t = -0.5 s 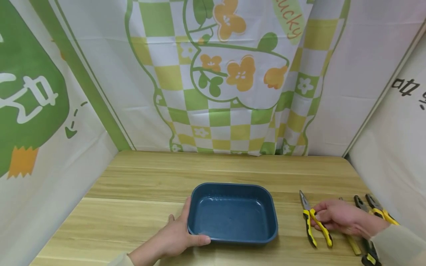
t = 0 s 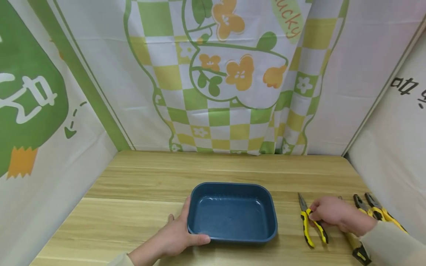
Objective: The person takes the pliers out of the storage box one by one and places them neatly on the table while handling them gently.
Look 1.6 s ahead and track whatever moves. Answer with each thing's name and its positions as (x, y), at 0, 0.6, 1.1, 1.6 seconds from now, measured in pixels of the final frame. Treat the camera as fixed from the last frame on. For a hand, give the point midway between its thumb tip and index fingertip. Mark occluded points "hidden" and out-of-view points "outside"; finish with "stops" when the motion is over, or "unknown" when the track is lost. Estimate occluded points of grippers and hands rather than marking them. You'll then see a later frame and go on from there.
right hand: (302, 214) (298, 212) (299, 225) unknown

